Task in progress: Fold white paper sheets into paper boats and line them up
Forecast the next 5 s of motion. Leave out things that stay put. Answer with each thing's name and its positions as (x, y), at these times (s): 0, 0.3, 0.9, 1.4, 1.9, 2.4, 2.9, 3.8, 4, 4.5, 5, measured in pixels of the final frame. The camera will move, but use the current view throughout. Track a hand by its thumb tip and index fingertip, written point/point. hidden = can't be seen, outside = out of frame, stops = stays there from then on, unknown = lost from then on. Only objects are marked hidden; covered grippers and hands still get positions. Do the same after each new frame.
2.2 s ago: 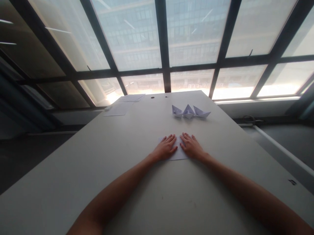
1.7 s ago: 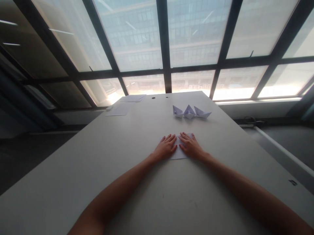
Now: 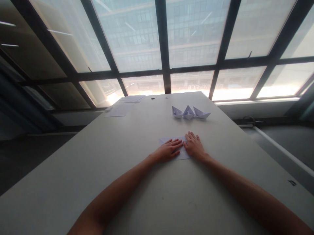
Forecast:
left hand: (180, 152)/(185, 144) (180, 152)/(182, 140) (178, 148)/(175, 137) (176, 146)/(176, 138) (175, 146)/(174, 137) (175, 145)/(175, 138) (178, 147)/(176, 137) (179, 149)/(176, 138) (179, 150)/(176, 138) unknown
right hand: (184, 141)/(186, 134) (179, 146)/(177, 137) (186, 140)/(190, 132) (188, 138)/(187, 127) (180, 143)/(178, 147) (179, 148)/(176, 147) (184, 144)/(179, 134) (180, 148)/(178, 137) (181, 146)/(178, 137) (187, 142)/(183, 135) (179, 147)/(176, 138)

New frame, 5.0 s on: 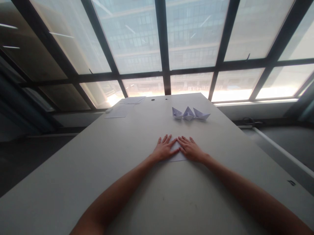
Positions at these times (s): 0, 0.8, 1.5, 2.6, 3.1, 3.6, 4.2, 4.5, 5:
left hand: (179, 150)/(177, 139) (179, 149)/(176, 138) (179, 149)/(176, 138) (166, 139)/(163, 132) (171, 144)/(178, 137) (178, 147)/(181, 143) (177, 147)/(175, 137) (170, 138)/(167, 133) (174, 145)/(178, 142)

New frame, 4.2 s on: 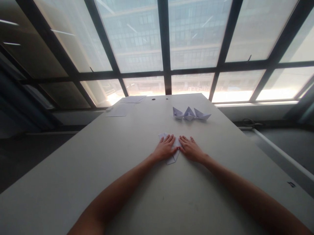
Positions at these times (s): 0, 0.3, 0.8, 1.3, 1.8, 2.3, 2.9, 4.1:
white paper sheet: (174, 148) (172, 148) (173, 149) (174, 149) (177, 148) (178, 144) stops
left hand: (178, 147)/(176, 137) (170, 138)/(167, 133) (174, 145)/(178, 141) (175, 148)/(179, 146) (177, 147)/(178, 144) (178, 152)/(180, 145) (175, 143)/(175, 145) (178, 151)/(180, 139)

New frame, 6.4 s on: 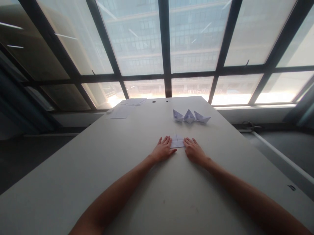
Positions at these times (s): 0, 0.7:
left hand: (175, 149)/(173, 139) (180, 153)/(180, 141)
right hand: (187, 148)/(182, 141) (179, 150)/(179, 141)

